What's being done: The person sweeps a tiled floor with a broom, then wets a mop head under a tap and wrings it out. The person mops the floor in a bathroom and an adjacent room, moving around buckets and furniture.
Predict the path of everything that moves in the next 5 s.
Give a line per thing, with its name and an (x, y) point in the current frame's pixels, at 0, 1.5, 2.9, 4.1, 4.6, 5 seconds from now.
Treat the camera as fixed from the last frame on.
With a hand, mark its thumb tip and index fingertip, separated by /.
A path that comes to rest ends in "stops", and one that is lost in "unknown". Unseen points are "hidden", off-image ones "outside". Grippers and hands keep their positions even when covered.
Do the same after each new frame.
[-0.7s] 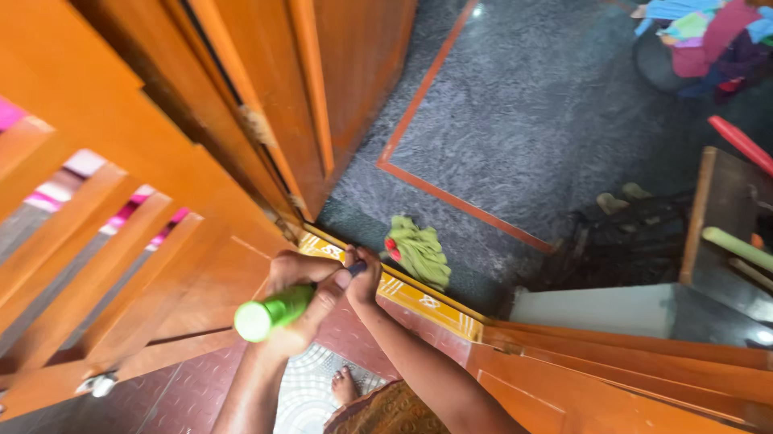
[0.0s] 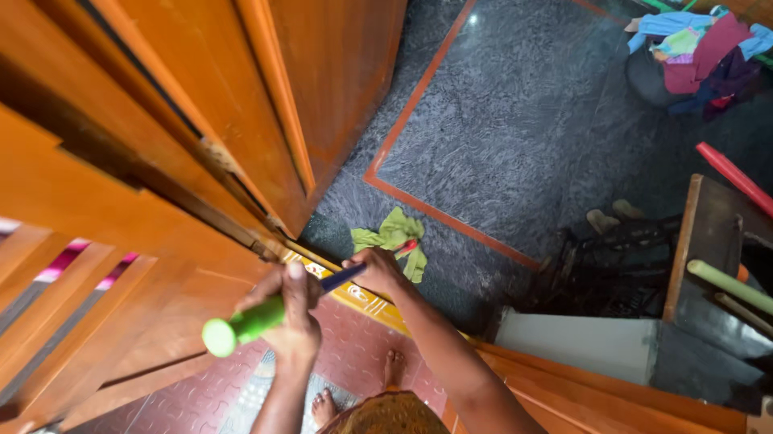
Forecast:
mop with blue and green handle: (338, 280) (469, 199) outside outside outside outside
left hand: (293, 265)/(307, 296) (489, 255)/(486, 243) outside outside outside outside
right hand: (344, 269)/(357, 276) (452, 272)/(464, 254) outside/(303, 429) outside outside outside/(260, 432)

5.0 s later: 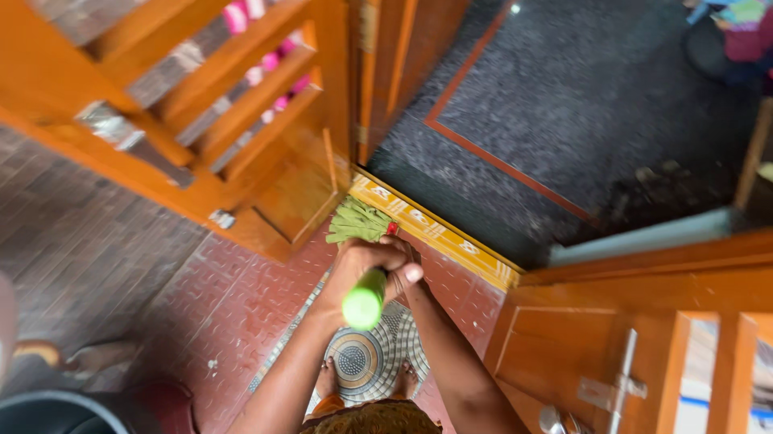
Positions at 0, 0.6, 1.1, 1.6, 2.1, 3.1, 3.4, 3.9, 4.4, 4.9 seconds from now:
mop with blue and green handle: (368, 280) (433, 328) (288, 359) (274, 345) (438, 396) (333, 274) (373, 278) (417, 331) outside outside
slatted wooden door with pull handle: (230, 121) (230, 121) (230, 121) (230, 121) (230, 121) (235, 77) (261, 82) (386, 122) stops
slatted wooden door with sliding bolt: (646, 368) (646, 368) (646, 368) (646, 368) (646, 368) (646, 368) (646, 368) (646, 368) outside outside
left hand: (423, 271)/(390, 282) (478, 334)/(441, 341) (311, 372)/(267, 393) (280, 350)/(279, 378) outside (50, 158)/(32, 120) (125, 195)/(111, 162) (450, 366)/(428, 297) outside outside
right hand: (373, 239)/(380, 242) (453, 318)/(463, 317) (305, 298)/(308, 282) (300, 329)/(312, 330) (443, 374)/(455, 370) (308, 286)/(322, 301) (342, 293)/(355, 308) (366, 366)/(390, 325) outside outside

